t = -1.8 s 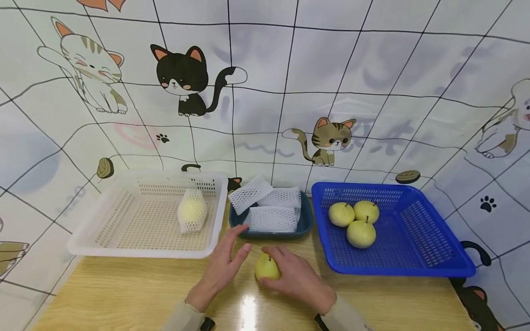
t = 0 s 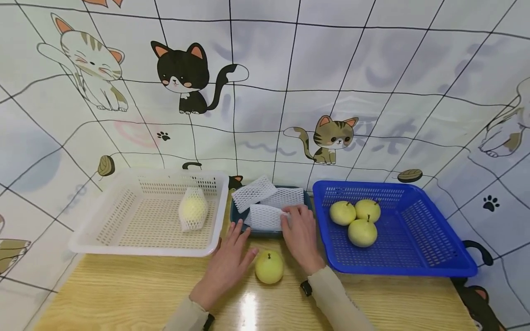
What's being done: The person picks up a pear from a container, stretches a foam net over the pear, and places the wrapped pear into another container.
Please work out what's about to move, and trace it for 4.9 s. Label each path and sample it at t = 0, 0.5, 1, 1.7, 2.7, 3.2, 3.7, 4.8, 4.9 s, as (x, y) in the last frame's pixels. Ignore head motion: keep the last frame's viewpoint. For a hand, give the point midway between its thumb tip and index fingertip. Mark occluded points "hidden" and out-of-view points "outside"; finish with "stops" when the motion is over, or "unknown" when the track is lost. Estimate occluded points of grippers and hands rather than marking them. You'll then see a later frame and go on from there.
white foam net sleeve: (269, 218) (271, 220) (274, 231) (280, 247) (268, 272) (273, 271) (278, 258) (271, 260) (271, 261)
left hand: (256, 239) (255, 240) (252, 232) (263, 241) (268, 243) (264, 241) (264, 241) (259, 245) (260, 245)
right hand: (285, 213) (291, 218) (294, 228) (295, 240) (284, 248) (291, 240) (286, 239) (280, 246) (280, 245)

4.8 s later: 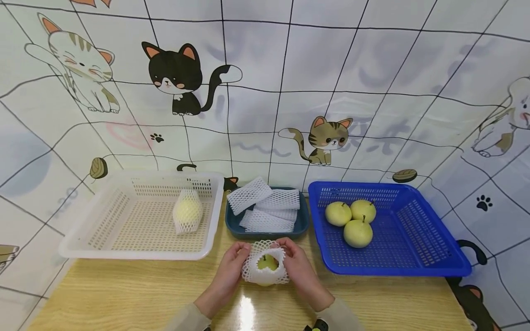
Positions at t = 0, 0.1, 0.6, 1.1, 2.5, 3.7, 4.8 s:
left hand: (255, 247) (255, 248) (254, 249) (254, 254) (254, 261) (256, 261) (273, 268)
right hand: (275, 248) (276, 247) (280, 249) (280, 250) (285, 258) (287, 263) (271, 269)

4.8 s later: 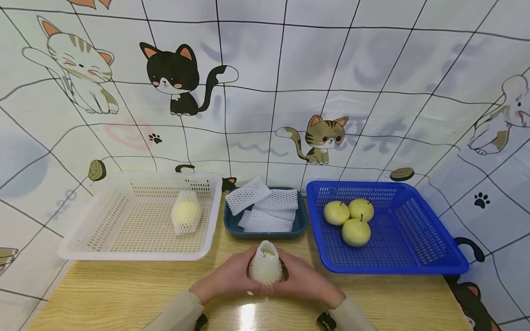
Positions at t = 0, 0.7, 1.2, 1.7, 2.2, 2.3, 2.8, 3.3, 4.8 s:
yellow pear: (266, 268) (262, 254) (260, 250) (264, 248) (267, 249) (267, 249) (272, 247) (273, 249) (264, 254)
white foam net sleeve: (266, 265) (262, 255) (260, 251) (265, 249) (267, 250) (267, 250) (271, 249) (273, 251) (264, 255)
left hand: (271, 268) (263, 249) (264, 245) (266, 242) (267, 247) (267, 247) (260, 242) (259, 257) (261, 240)
right hand: (269, 268) (279, 266) (277, 268) (286, 247) (283, 238) (283, 239) (281, 241) stops

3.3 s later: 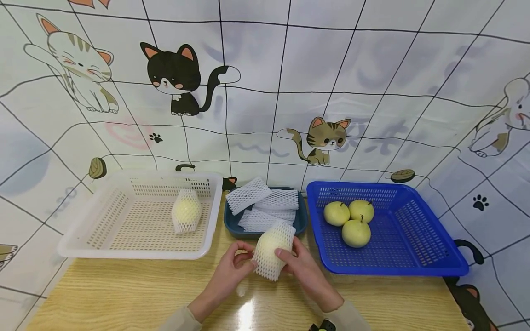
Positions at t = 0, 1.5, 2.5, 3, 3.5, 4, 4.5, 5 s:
yellow pear: (272, 249) (265, 254) (224, 226) (177, 200) (155, 190) (153, 205) (158, 211) (148, 213)
white foam net sleeve: (272, 251) (265, 255) (224, 228) (178, 201) (155, 194) (154, 205) (158, 212) (148, 213)
left hand: (259, 257) (261, 241) (226, 219) (182, 195) (160, 188) (161, 200) (168, 210) (163, 195)
right hand: (281, 241) (279, 243) (262, 248) (220, 262) (205, 262) (207, 262) (205, 264) (209, 257)

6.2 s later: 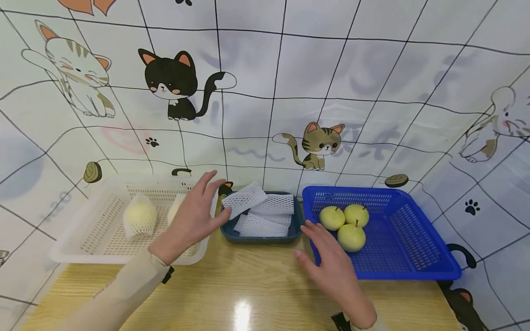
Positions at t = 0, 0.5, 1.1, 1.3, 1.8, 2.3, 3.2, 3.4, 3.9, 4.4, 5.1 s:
yellow pear: (351, 237) (351, 237) (351, 237) (351, 237) (351, 237) (351, 238) (353, 232) (354, 230) (357, 226) (353, 227) (311, 239)
left hand: (230, 195) (298, 269) (328, 295) (327, 296) unknown
right hand: (302, 240) (329, 237) (354, 226) (355, 221) (359, 223) (355, 231) (352, 227) (351, 226) (355, 220) (352, 219) (311, 233)

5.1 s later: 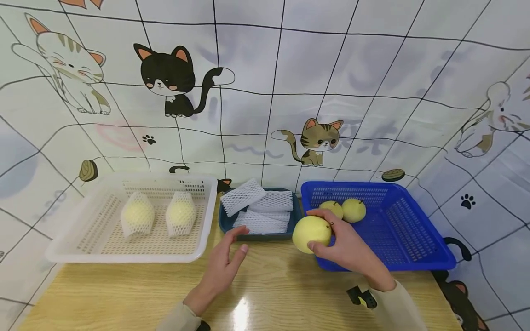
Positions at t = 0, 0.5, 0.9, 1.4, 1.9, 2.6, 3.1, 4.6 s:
yellow pear: (311, 234) (278, 255) (263, 264) stops
white foam net sleeve: (243, 197) (243, 197) (243, 197) (243, 197) (243, 197) (243, 197) (247, 195) (259, 234)
left hand: (250, 237) (244, 239) (243, 242) (244, 242) (252, 222) (257, 201) (245, 199) (258, 239)
right hand: (310, 229) (275, 251) (262, 262) (260, 262) (260, 261) (275, 248) (275, 251) (276, 226)

